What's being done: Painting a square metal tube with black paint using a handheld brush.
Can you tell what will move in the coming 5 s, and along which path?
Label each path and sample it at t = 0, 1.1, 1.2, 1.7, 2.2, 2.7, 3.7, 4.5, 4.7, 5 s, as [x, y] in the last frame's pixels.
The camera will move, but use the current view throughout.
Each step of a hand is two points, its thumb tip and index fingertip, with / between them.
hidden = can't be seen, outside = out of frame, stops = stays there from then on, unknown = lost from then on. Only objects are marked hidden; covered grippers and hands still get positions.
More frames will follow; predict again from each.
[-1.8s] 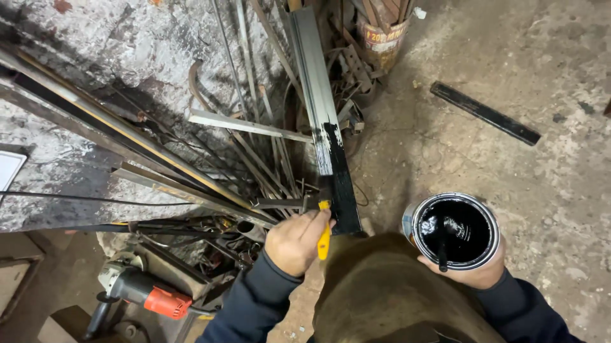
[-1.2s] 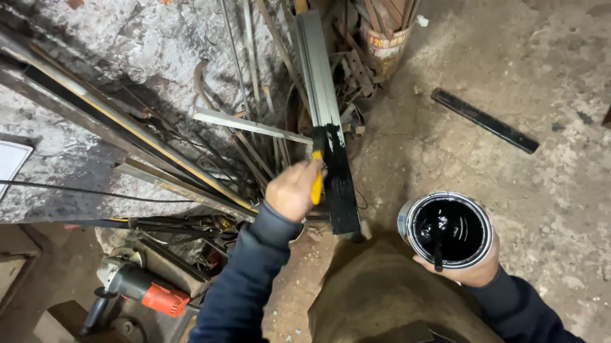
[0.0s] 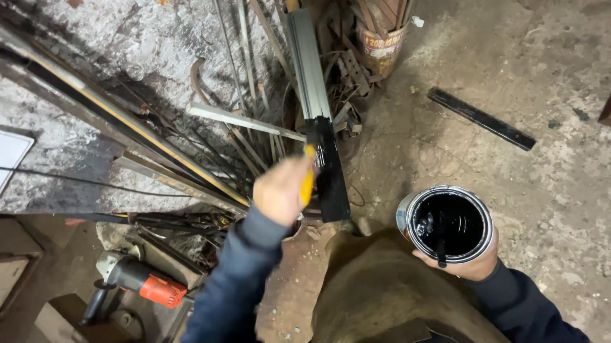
yellow-handled paintbrush: [309, 164] [409, 254] [411, 246] [413, 238] [359, 235] [290, 183] [292, 159] [307, 144] [313, 129] [317, 126]
open can of black paint: [448, 226] [419, 242] [420, 242] [421, 241] [423, 233] [418, 218] [432, 221] [434, 223] [435, 219] [438, 219]
left hand: [308, 174]/[312, 157] [413, 268]/[407, 242] [416, 260]/[411, 236] [416, 250]/[409, 226] [341, 236]/[330, 234] [267, 194]/[279, 184] [301, 155]/[293, 157] [312, 150]/[308, 137] [317, 139]/[313, 123] [320, 134]/[319, 117]
right hand: [419, 253]/[444, 203] [399, 264]/[433, 205] [400, 265]/[436, 205] [402, 265]/[440, 204] [404, 258]/[438, 195] [402, 246]/[435, 183] [403, 246]/[442, 194] [404, 247]/[442, 198] [406, 245]/[451, 191] [408, 246]/[455, 190]

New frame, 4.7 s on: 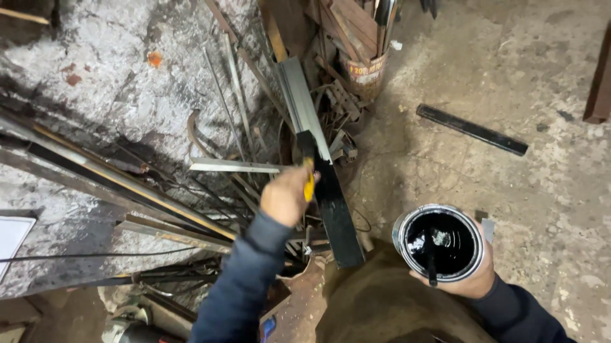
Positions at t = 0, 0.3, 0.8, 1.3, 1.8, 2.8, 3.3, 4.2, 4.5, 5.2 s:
yellow-handled paintbrush: [308, 170] [312, 166] [305, 157] [309, 161] [322, 200] [324, 227] [329, 265] [316, 304] [317, 315] [434, 256]
open can of black paint: [440, 244] [443, 243] [443, 241] [446, 238] [446, 242] [446, 238] [447, 240] [436, 237] [420, 253] [431, 257]
left hand: [313, 178]/[308, 164] [316, 173]/[313, 158] [311, 159]/[308, 156] [314, 165]/[315, 149] [327, 198]/[326, 183] [325, 227]/[325, 213] [322, 277]/[331, 260] [318, 321]/[319, 304] [291, 332]/[289, 307] [436, 271]/[431, 241]
right hand: [416, 273]/[451, 214] [419, 274]/[455, 213] [418, 267]/[455, 213] [420, 267]/[456, 211] [421, 268]/[451, 215] [421, 268]/[447, 214] [422, 270]/[449, 213] [413, 271]/[440, 213] [404, 279]/[426, 217] [414, 281]/[436, 221]

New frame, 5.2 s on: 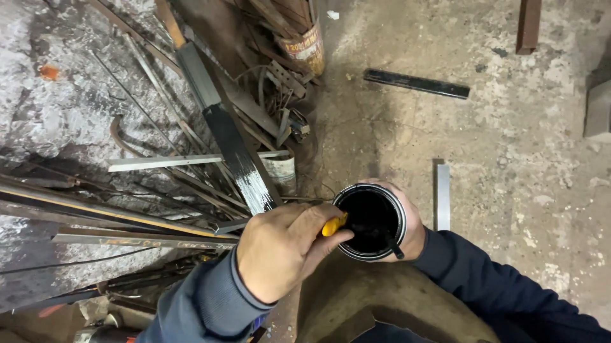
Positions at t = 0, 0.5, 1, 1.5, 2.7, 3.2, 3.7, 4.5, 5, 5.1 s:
yellow-handled paintbrush: [342, 224] [345, 224] [341, 228] [257, 241] [203, 162] [207, 133] [219, 157] [200, 125] [200, 159] [187, 120]
open can of black paint: [368, 222] [366, 226] [366, 224] [352, 200] [363, 165] [359, 165] stops
left hand: [347, 238]/[335, 210] [352, 235]/[340, 212] [347, 240]/[334, 217] [213, 254]/[230, 247] [205, 160]/[201, 155] [211, 131]/[205, 127] [225, 156]/[219, 150] [203, 126]/[197, 119] [205, 155]/[202, 150] [190, 120]/[184, 114]
right hand: [357, 248]/[366, 186] [357, 247]/[372, 186] [361, 254]/[369, 184] [344, 237]/[349, 165] [353, 204]/[355, 148] [353, 202]/[353, 139] stops

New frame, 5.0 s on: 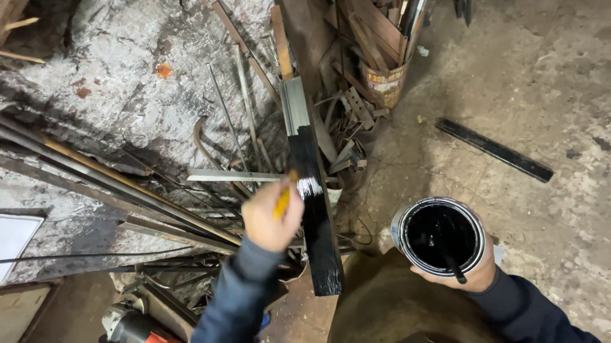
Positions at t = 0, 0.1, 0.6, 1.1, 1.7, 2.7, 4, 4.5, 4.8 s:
yellow-handled paintbrush: [287, 190] [284, 148] [287, 168] [301, 265] [305, 203] [429, 269] [358, 265] [292, 256] [264, 168]
open can of black paint: [440, 237] [439, 238] [438, 236] [435, 237] [442, 234] [423, 257] [421, 253] [394, 232] [419, 241]
left hand: [293, 188]/[291, 181] [288, 149]/[283, 141] [291, 166]/[288, 161] [306, 261]/[303, 252] [311, 204]/[306, 201] [437, 275]/[428, 261] [348, 269]/[342, 266] [258, 263]/[274, 257] [260, 175]/[260, 164]
right hand: [417, 269]/[445, 209] [417, 271]/[444, 212] [416, 267]/[445, 206] [415, 268]/[441, 208] [422, 268]/[439, 210] [414, 276]/[434, 218] [414, 277]/[433, 213] [384, 270]/[398, 199] [402, 276]/[424, 209]

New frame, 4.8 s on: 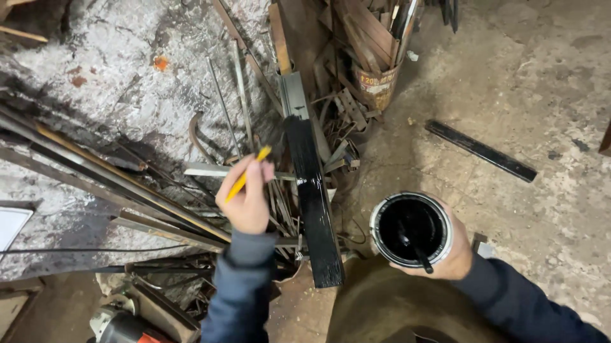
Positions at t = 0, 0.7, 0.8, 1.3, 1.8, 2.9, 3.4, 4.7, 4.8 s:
yellow-handled paintbrush: [259, 159] [275, 121] [278, 140] [282, 148] [283, 146] [290, 147] [286, 111] [270, 93] [270, 92]
open can of black paint: [411, 230] [433, 238] [434, 240] [435, 240] [432, 237] [436, 234] [437, 235] [441, 236] [442, 238]
left hand: [254, 166]/[254, 156] [279, 118]/[272, 111] [282, 134]/[279, 128] [289, 138]/[286, 131] [291, 141]/[288, 135] [296, 136]/[293, 131] [293, 104]/[288, 100] [274, 86]/[271, 85] [274, 86]/[271, 85]
right hand: [395, 265]/[416, 198] [411, 269]/[442, 208] [411, 267]/[445, 206] [411, 266]/[436, 211] [410, 262]/[438, 204] [413, 262]/[448, 199] [415, 262]/[445, 200] [418, 261]/[447, 207] [418, 263]/[447, 208]

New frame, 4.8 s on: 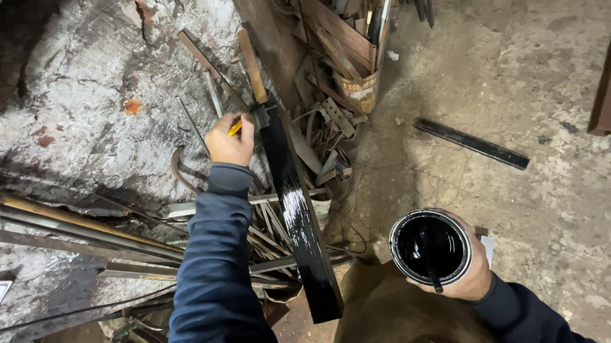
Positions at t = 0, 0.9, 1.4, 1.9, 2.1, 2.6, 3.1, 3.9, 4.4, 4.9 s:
yellow-handled paintbrush: [243, 122] [249, 139] [245, 138] [260, 135] [257, 119] [258, 137] [277, 192] [258, 164] [265, 188] [258, 116]
left hand: [246, 116]/[243, 115] [249, 132]/[245, 128] [249, 134]/[246, 132] [264, 128]/[260, 122] [261, 119]/[256, 113] [269, 133]/[266, 128] [282, 188]/[276, 181] [261, 157]/[257, 151] [268, 186]/[264, 177] [264, 116]/[259, 109]

